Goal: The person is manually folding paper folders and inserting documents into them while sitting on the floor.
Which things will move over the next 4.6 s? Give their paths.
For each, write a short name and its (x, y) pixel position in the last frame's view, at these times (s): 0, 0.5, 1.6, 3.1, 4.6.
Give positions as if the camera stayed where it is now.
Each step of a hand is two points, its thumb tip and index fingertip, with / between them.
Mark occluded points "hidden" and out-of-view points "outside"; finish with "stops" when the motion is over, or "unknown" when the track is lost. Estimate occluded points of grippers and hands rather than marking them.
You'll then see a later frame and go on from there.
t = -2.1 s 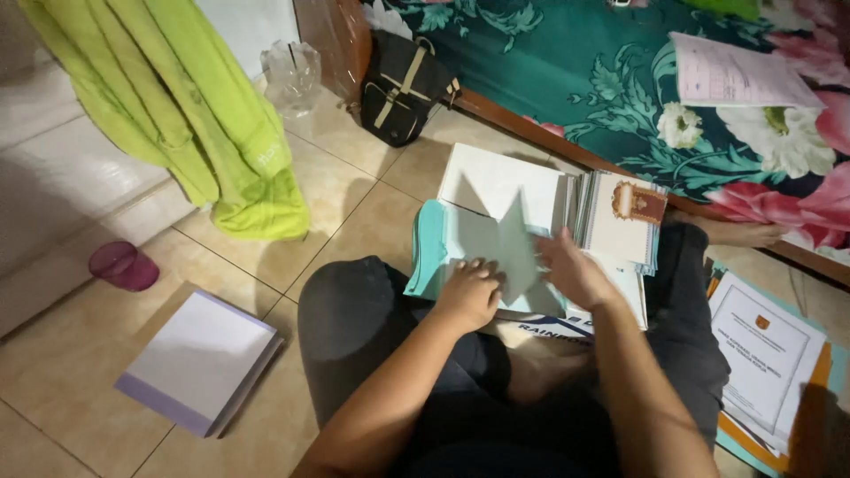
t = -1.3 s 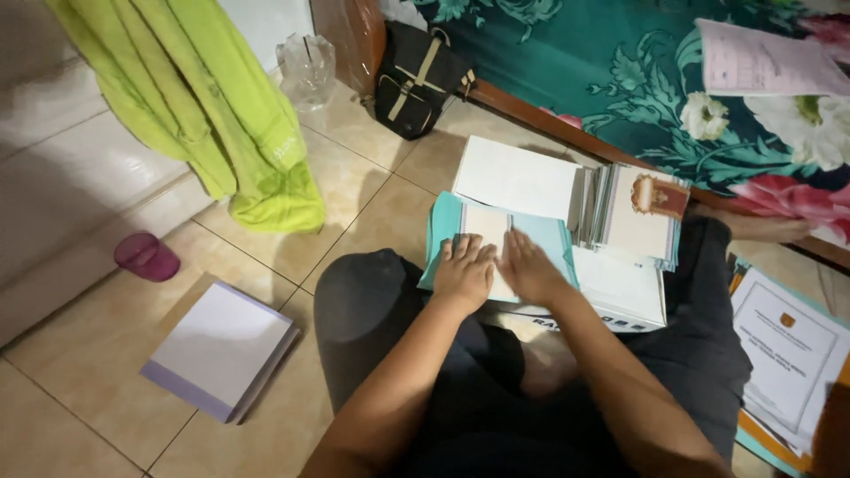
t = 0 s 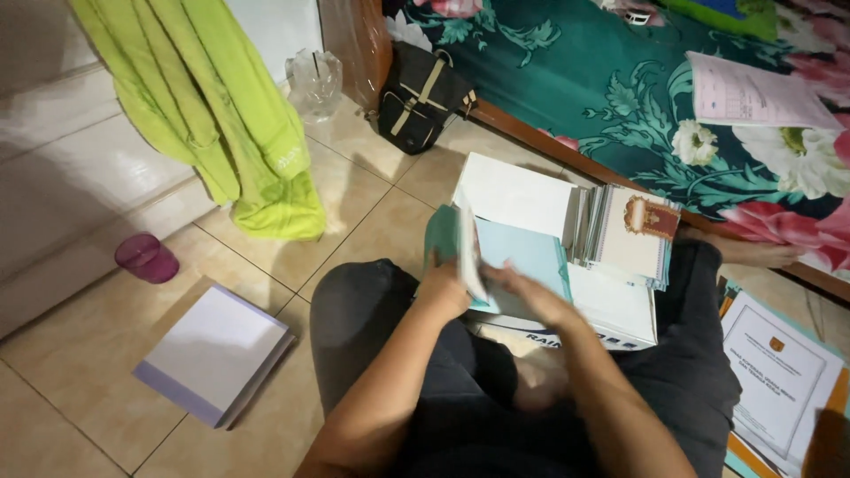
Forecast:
folding card with brown ornament: (469, 252) (450, 250) (507, 242) (639, 229) (639, 229)
folding card with brown ornament: (521, 258) (521, 258) (521, 258) (521, 256) (487, 250)
left hand: (470, 283)/(467, 276) (462, 277)/(463, 249) (469, 249)/(460, 236) (505, 301)/(501, 301) (489, 276)/(491, 257)
right hand: (510, 251)/(490, 270) (471, 285)/(470, 263) (503, 277)/(509, 268) (528, 295)/(541, 278) (501, 265)/(516, 266)

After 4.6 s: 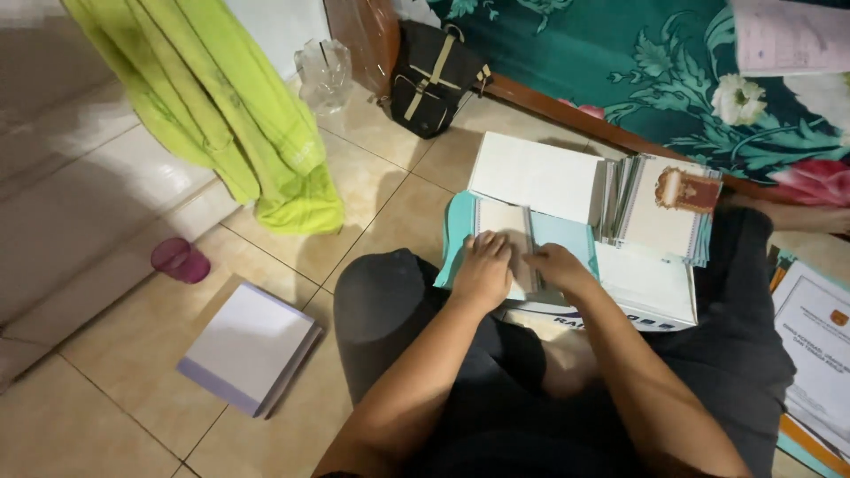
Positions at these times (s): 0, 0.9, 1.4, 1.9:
folding card with brown ornament: (505, 242) (474, 242) (479, 246) (484, 249)
left hand: (508, 269)/(509, 248) (480, 239)/(483, 228) (488, 256)/(486, 239) (464, 242)/(439, 222)
right hand: (522, 256)/(538, 256) (488, 296)/(501, 268) (491, 239)/(494, 212) (524, 276)/(524, 254)

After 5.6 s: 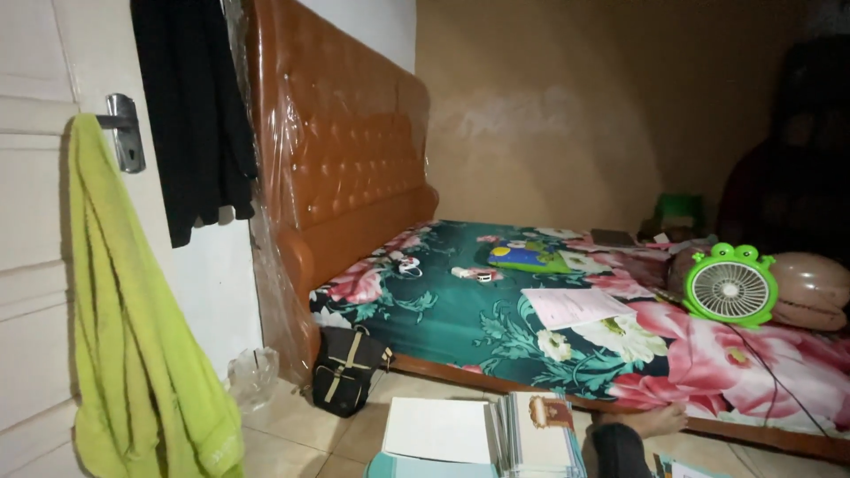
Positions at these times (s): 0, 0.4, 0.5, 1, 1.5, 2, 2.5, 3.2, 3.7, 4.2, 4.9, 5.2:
folding card with brown ornament: (436, 467) (436, 467) (436, 467) (436, 467) (436, 467) outside outside (417, 463) outside outside stops
right hand: (627, 399)/(671, 404) outside outside outside outside outside outside outside outside outside/(429, 474) outside outside

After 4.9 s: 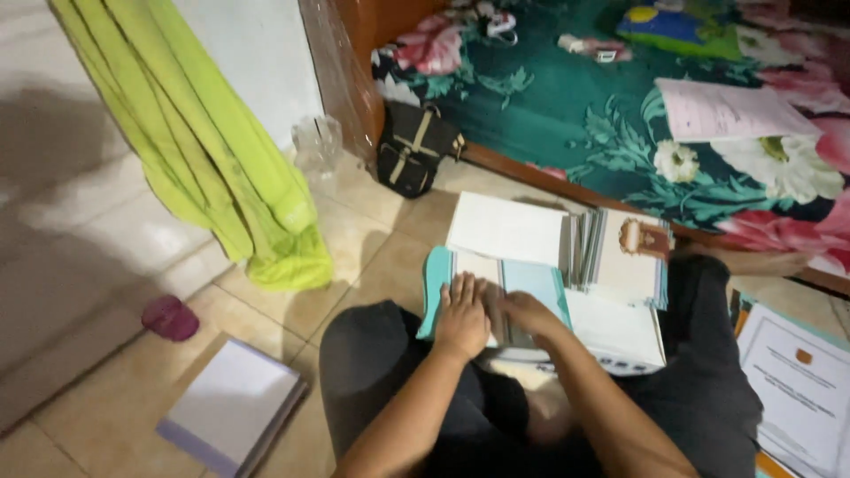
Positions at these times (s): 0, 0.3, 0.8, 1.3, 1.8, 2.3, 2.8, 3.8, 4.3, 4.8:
folding card with brown ornament: (478, 289) (477, 293) (509, 291) (468, 297) (468, 301) (473, 306) (614, 243) (626, 253) stops
folding card with brown ornament: (537, 285) (537, 285) (537, 285) (537, 285) (537, 285) (537, 285) (537, 285) (500, 283) (484, 288) (480, 290)
left hand: (485, 315)/(481, 280) (482, 318)/(484, 277) (482, 310)/(479, 285) (455, 300)/(446, 274) (479, 308)/(470, 288) (491, 358)/(486, 317) (525, 323)/(521, 294) (494, 308)/(496, 297) (493, 306)/(491, 290) (487, 304)/(484, 280)
right hand: (492, 300)/(508, 298) (481, 297)/(510, 293) (538, 297)/(540, 290) (484, 329)/(485, 310) (476, 291)/(476, 264) (515, 346)/(510, 334) (622, 268)/(635, 260) (508, 324)/(509, 313) (489, 290)/(494, 269) (510, 351)/(512, 336)

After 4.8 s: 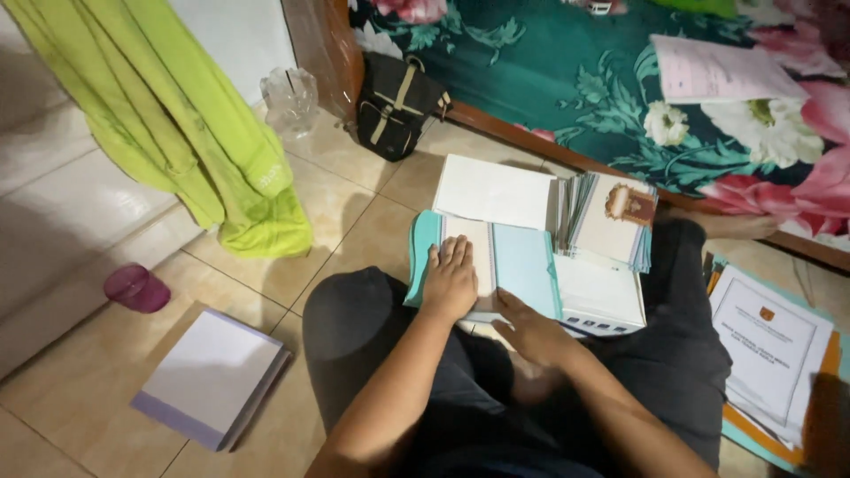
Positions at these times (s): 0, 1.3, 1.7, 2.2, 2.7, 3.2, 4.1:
folding card with brown ornament: (467, 263) (452, 263) (457, 266) (458, 262) (542, 251) (617, 214) (612, 218)
folding card with brown ornament: (523, 266) (523, 266) (523, 266) (523, 266) (523, 266) (523, 266) (491, 255)
left hand: (472, 271)/(469, 245) (468, 268)/(466, 247) (466, 270)/(462, 252) (483, 293)/(479, 297) (540, 303)/(550, 272) (504, 291)/(502, 269) (505, 293)/(500, 274)
right hand: (495, 318)/(496, 303) (484, 302)/(477, 277) (468, 271)/(472, 248) (505, 298)/(498, 279) (575, 263)/(572, 257) (598, 253)/(618, 249) (554, 284)/(556, 260)

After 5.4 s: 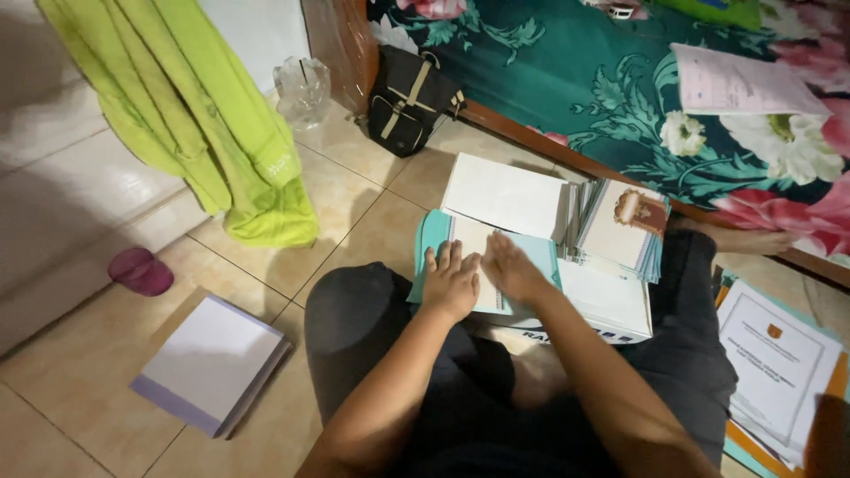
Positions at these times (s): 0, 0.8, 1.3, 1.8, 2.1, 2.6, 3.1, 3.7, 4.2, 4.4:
folding card with brown ornament: (475, 262) (491, 271) (484, 273) (509, 268) (468, 281) (465, 270) (494, 279) (489, 236) (513, 188) (535, 201)
left hand: (476, 274)/(476, 257) (473, 276)/(471, 259) (486, 282)/(483, 256) (485, 289)/(485, 275) (455, 275)/(462, 255) (473, 278)/(465, 258) (488, 305)/(473, 261) (498, 300)/(484, 288) (461, 283)/(443, 254) (457, 281)/(439, 251)
right hand: (486, 263)/(490, 240) (504, 262)/(503, 270) (494, 265)/(504, 265) (546, 248)/(555, 253) (484, 304)/(486, 287) (472, 255)/(476, 230) (492, 333)/(491, 299) (499, 276)/(504, 265) (514, 299)/(503, 282) (511, 297)/(503, 282)

